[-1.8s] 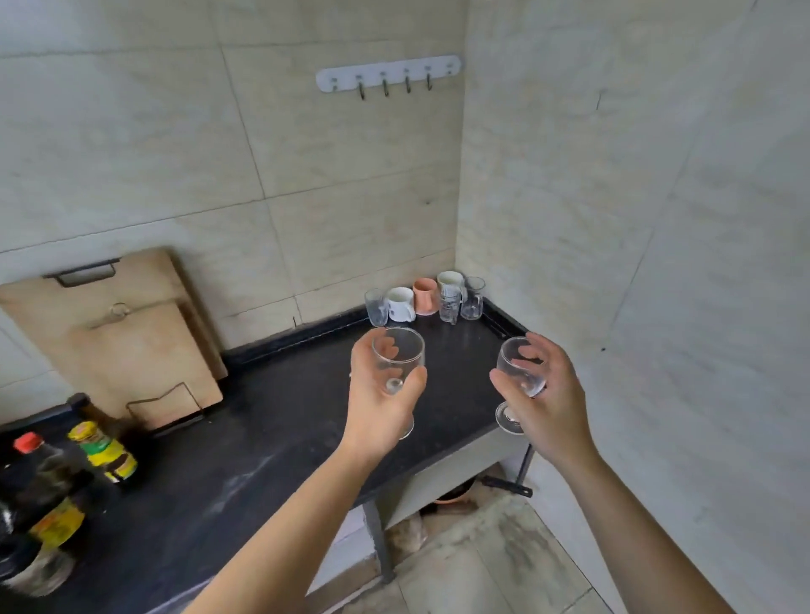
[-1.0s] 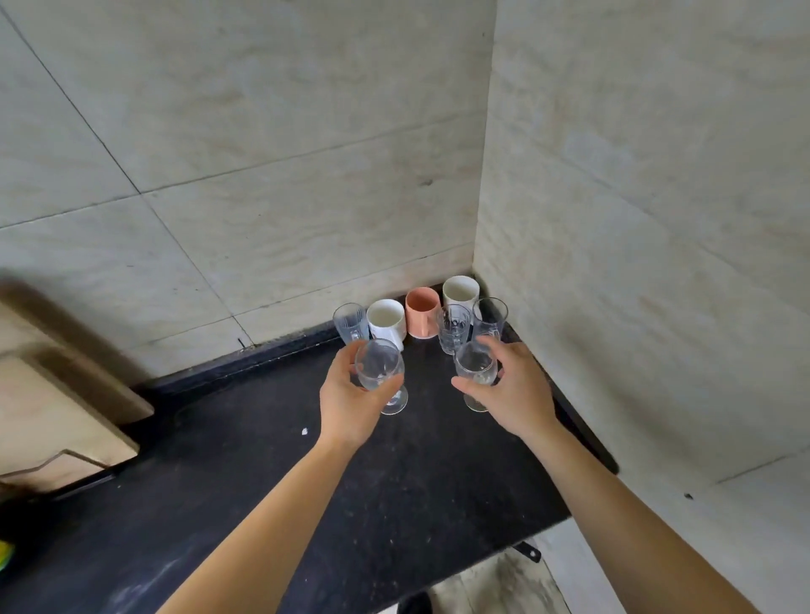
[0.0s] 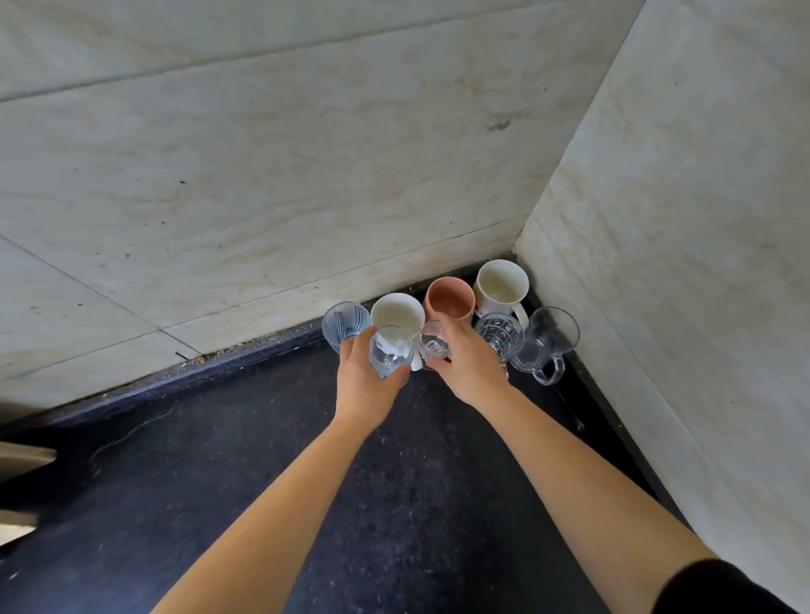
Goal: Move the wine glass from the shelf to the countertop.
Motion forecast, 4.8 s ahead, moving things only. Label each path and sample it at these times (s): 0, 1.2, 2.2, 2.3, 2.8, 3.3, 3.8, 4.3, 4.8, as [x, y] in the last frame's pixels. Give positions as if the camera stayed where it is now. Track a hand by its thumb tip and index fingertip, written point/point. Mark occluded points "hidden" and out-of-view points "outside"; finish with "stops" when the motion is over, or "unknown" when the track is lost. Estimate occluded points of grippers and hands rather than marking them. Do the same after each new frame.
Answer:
clear wine glass: [434, 342] [447, 353] stops
right hand: [426, 357]/[432, 313] outside unknown

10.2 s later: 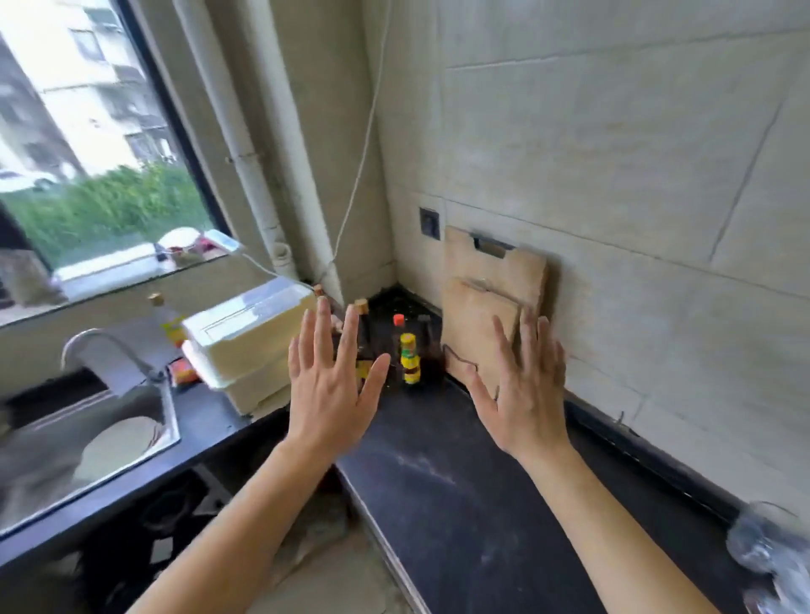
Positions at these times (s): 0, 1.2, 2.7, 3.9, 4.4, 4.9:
left hand: [381, 360]/[352, 309] outside outside outside outside outside
right hand: [470, 367]/[497, 318] outside outside outside outside outside

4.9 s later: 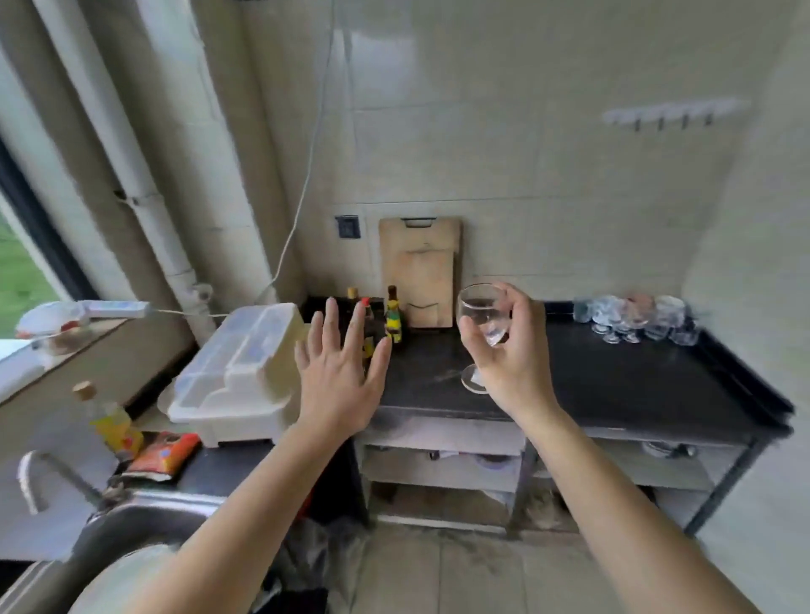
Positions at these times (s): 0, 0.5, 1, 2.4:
clear wine glass: [482, 329] [713, 319] [790, 314] [681, 321]
left hand: [383, 340]/[358, 303] [620, 302]/[608, 276] [696, 309]/[680, 287] [649, 365]/[634, 358]
right hand: [462, 324]/[491, 290] [689, 298]/[731, 278] [777, 294]/outside [674, 321]/[688, 317]

